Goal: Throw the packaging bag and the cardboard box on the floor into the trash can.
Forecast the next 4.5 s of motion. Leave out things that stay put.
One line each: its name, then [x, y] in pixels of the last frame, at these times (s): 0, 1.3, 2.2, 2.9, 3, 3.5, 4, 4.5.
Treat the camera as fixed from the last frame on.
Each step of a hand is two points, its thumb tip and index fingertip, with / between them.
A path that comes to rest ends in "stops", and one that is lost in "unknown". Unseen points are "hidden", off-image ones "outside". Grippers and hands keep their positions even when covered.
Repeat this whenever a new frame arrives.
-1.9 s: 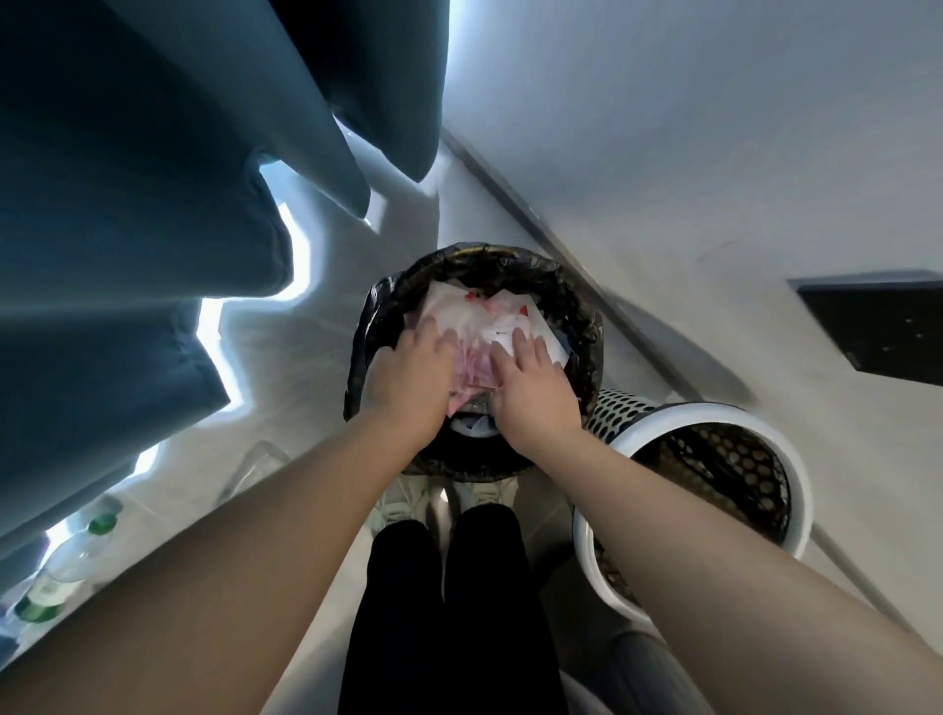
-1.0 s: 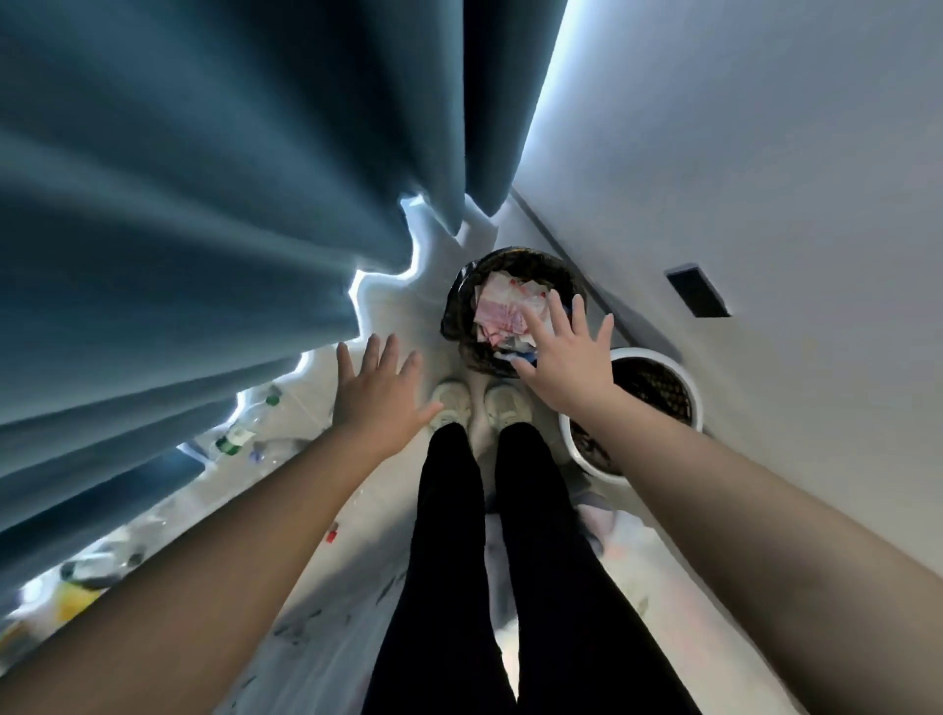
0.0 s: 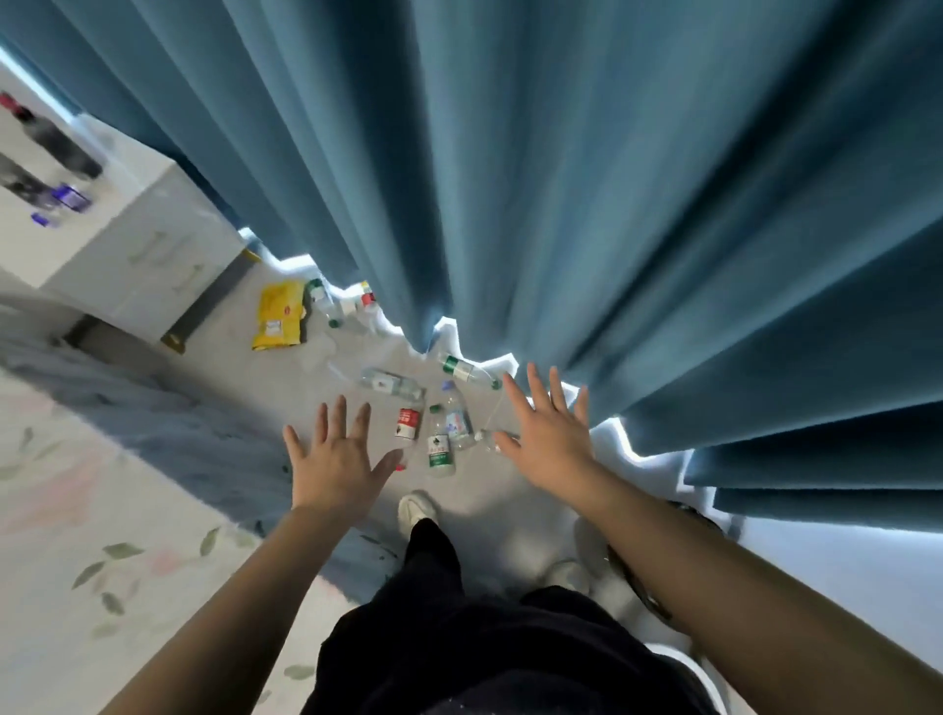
flat translucent white wrapper: [345, 366] [345, 366] [345, 366] [340, 366] [332, 363] [260, 290] [228, 248] [286, 257]
small crumpled white paper: [349, 307] [349, 307] [349, 307] [353, 303] [350, 302] [280, 251] [285, 240] [374, 297]
left hand: [400, 440]/[363, 394] [165, 282]/[146, 269] [308, 359]/[317, 339] [300, 351]/[308, 349] [290, 347]/[298, 344] [207, 277]/[213, 266] [183, 214]/[191, 206] [245, 235]/[254, 230]
right hand: [494, 423]/[508, 370] [247, 264]/[255, 237] [346, 311]/[347, 299] [352, 301]/[352, 298] [350, 301]/[349, 299] [274, 252]/[278, 246] [271, 242]/[288, 232] [357, 297]/[379, 290]

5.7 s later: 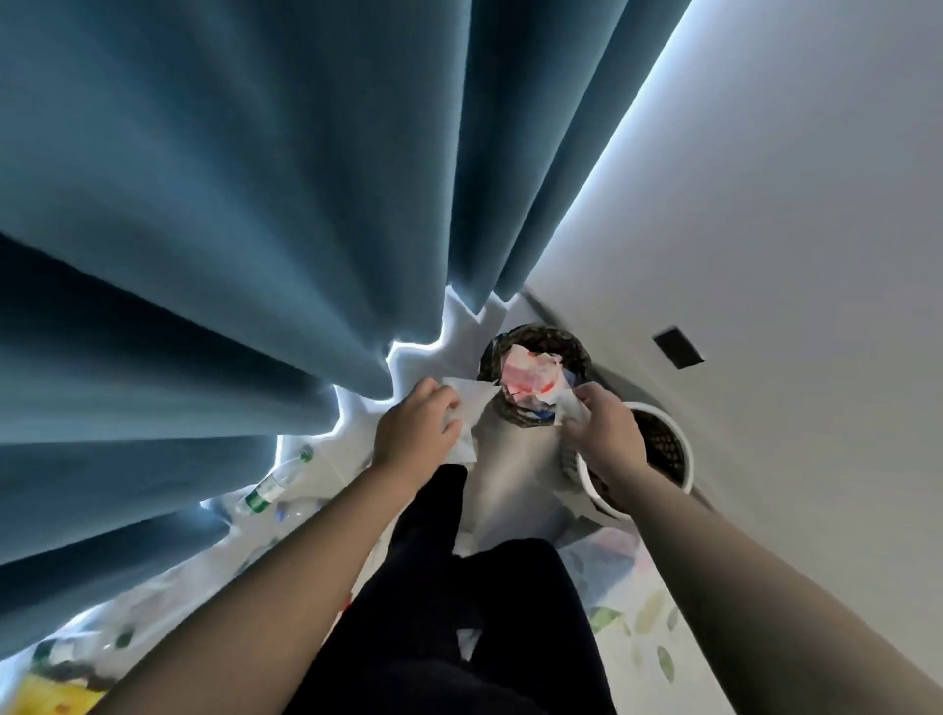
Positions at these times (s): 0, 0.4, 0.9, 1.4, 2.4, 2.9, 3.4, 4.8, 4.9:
flat translucent white wrapper: [466, 411] [536, 364] [531, 368] [518, 365] [526, 369] stops
small crumpled white paper: [570, 407] [584, 371] [549, 362] [548, 348] stops
left hand: [452, 416]/[453, 404] [525, 365]/[526, 364] [524, 376]/[521, 368] [526, 393]/[520, 374] [486, 466]/[439, 433] [324, 678]/[252, 673] outside outside outside
right hand: [565, 418]/[570, 393] [580, 378]/[581, 366] [549, 368]/[553, 356] [535, 374]/[541, 351] [525, 424]/[505, 368] [365, 553]/[314, 501] outside [115, 681]/[94, 659] [143, 658]/[118, 640]

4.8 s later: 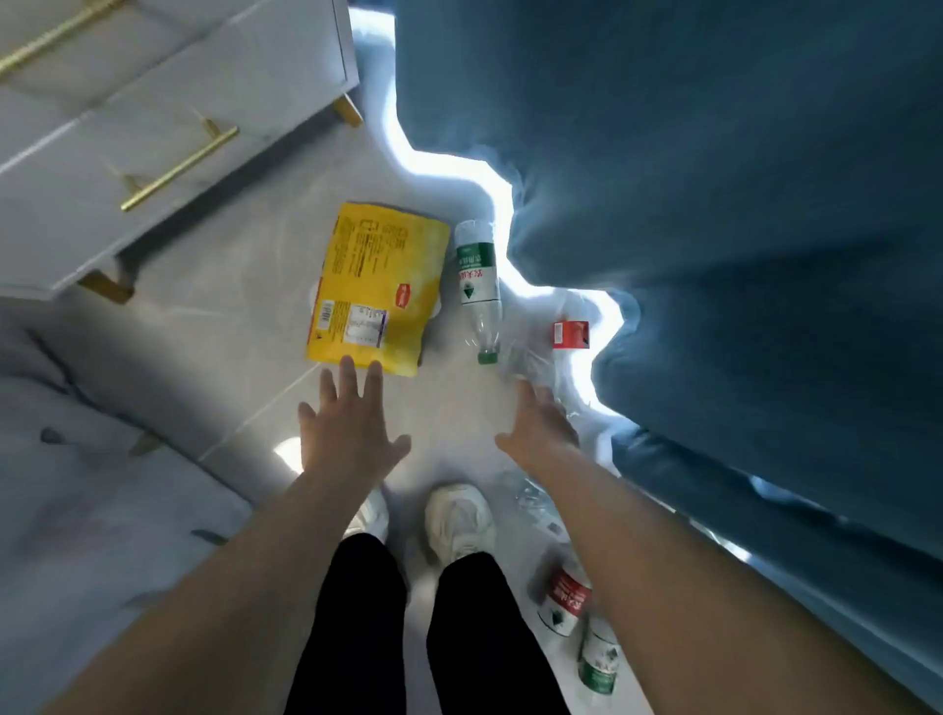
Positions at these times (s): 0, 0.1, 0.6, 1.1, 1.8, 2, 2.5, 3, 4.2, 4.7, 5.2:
yellow packaging bag: [377, 288] [377, 288] [375, 273] [397, 245] [329, 258] hidden hidden hidden outside outside outside
clear plastic wrapper: [533, 369] [533, 369] [538, 367] [526, 370] [607, 355] outside hidden hidden hidden outside outside
left hand: [408, 429]/[370, 354] [418, 406]/[382, 333] [417, 326]/[389, 280] [366, 308]/[364, 276] [238, 398]/[238, 304] unknown
right hand: [501, 434]/[519, 378] [495, 427]/[510, 371] [516, 367]/[533, 340] [533, 386]/[528, 359] [610, 403]/[593, 339] outside unknown

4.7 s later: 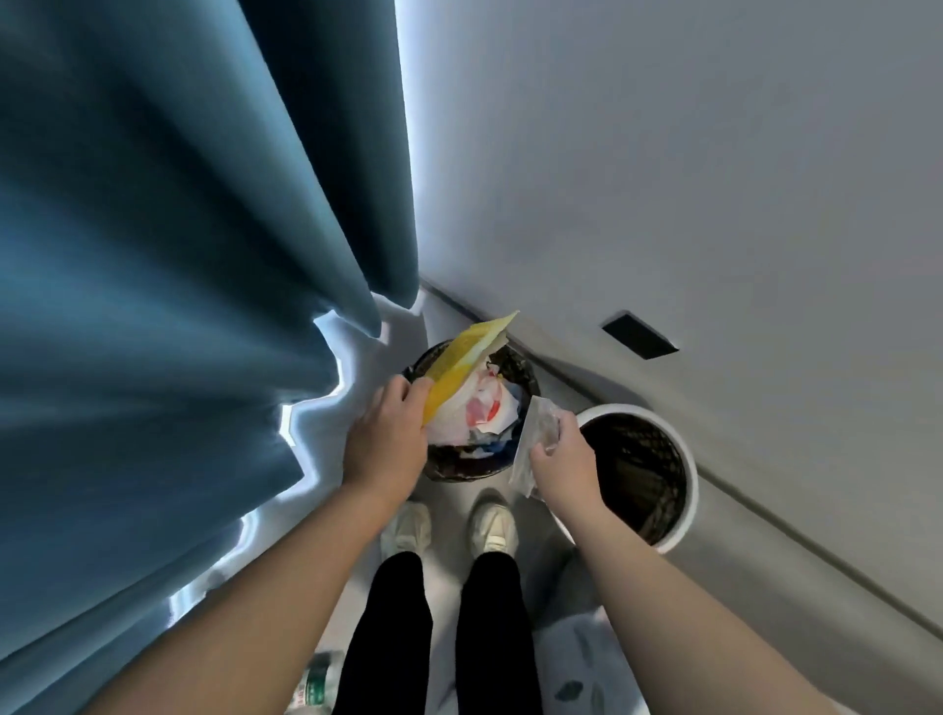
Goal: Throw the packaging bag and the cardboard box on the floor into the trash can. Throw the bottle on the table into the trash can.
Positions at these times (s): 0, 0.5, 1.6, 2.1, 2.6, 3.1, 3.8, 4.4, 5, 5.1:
yellow packaging bag: [464, 361] [456, 358] [465, 376] [474, 386] stops
clear plastic wrapper: [535, 442] [485, 408] hidden hidden hidden hidden hidden hidden hidden hidden
left hand: [413, 424]/[425, 389] [420, 411]/[425, 380] [456, 450]/[460, 413] [459, 458]/[456, 417] [395, 537]/[375, 482] outside unknown
right hand: [535, 434]/[540, 418] [490, 406]/[499, 395] [472, 440]/[467, 402] [480, 442]/[474, 405] [467, 498]/[454, 439] outside/[258, 661] unknown

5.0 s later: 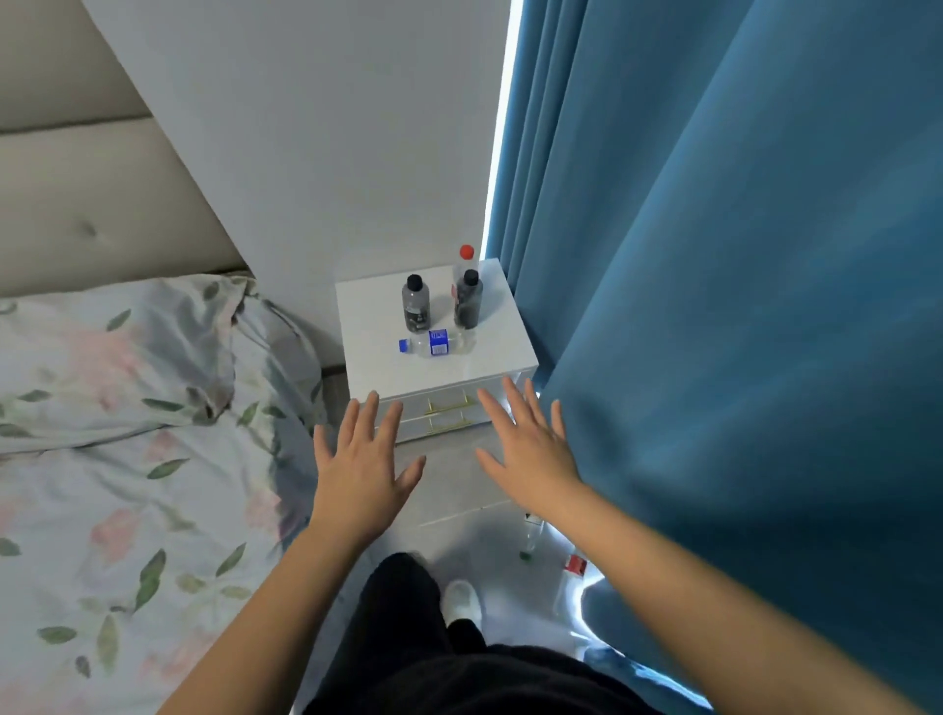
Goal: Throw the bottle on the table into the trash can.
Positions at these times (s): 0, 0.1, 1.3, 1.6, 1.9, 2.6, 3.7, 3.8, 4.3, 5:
black-capped bottle with dark label: [417, 304] [417, 304] [377, 297] [377, 295] [410, 256] [570, 297] [768, 634] [776, 627] [803, 647] outside
clear bottle with blue cap and label: [436, 343] [436, 343] [428, 339] [427, 335] [455, 286] [600, 351] outside outside outside outside
left hand: [422, 448]/[394, 394] [415, 415]/[390, 364] [374, 293]/[376, 281] [372, 291]/[374, 278] [408, 248]/[411, 237] [566, 293]/[585, 278] [780, 629]/[832, 639] [788, 623]/[837, 635] [817, 654]/[864, 671] outside
right hand: [479, 444]/[484, 382] [472, 421]/[474, 364] [433, 347]/[421, 325] [428, 340]/[423, 318] [445, 292]/[464, 271] [583, 341]/[624, 334] outside [790, 706]/outside outside outside

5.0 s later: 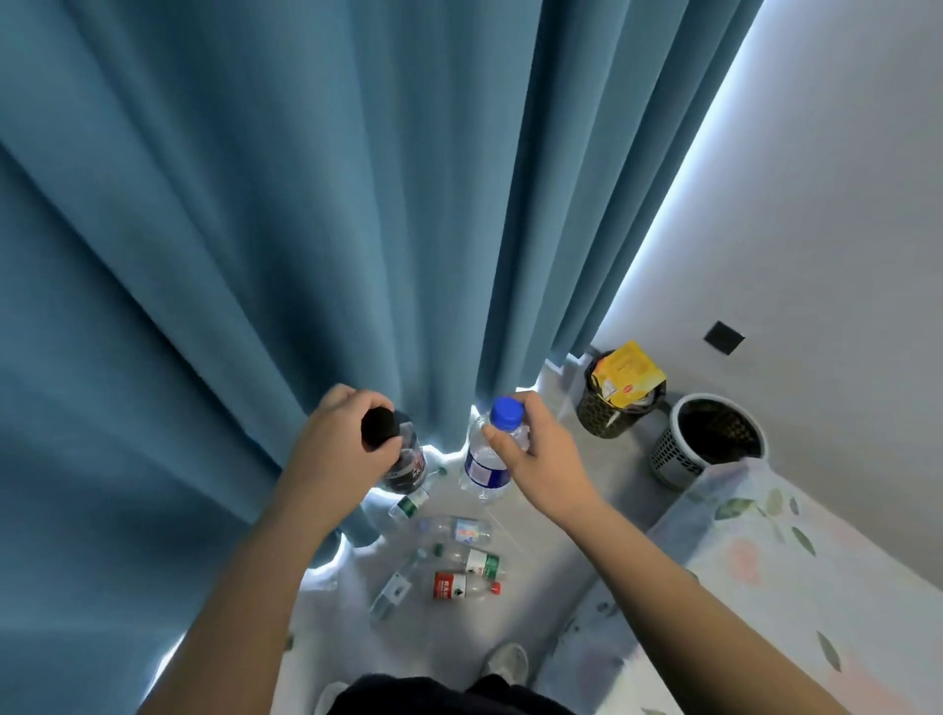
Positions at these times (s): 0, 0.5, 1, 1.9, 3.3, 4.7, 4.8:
black-capped bottle with dark label: [396, 451] [491, 431] [574, 368] [762, 297] [693, 433] stops
clear bottle with blue cap and label: [495, 450] [630, 443] [696, 387] [814, 345] [708, 440] stops
dark trash can with black liner: [619, 395] [619, 395] [619, 395] [619, 395] [619, 395] [602, 369] [603, 369]
left hand: [393, 440]/[391, 414] [491, 417]/[491, 393] [572, 356]/[576, 338] [765, 294]/[769, 283] [699, 414]/[702, 404] [577, 359]/[580, 361] [576, 361]/[578, 361]
right hand: [484, 428]/[499, 420] [629, 417]/[644, 411] [694, 365]/[707, 360] [815, 328]/[825, 329] [710, 429]/[720, 418] [626, 386]/[634, 389] [616, 388]/[622, 397]

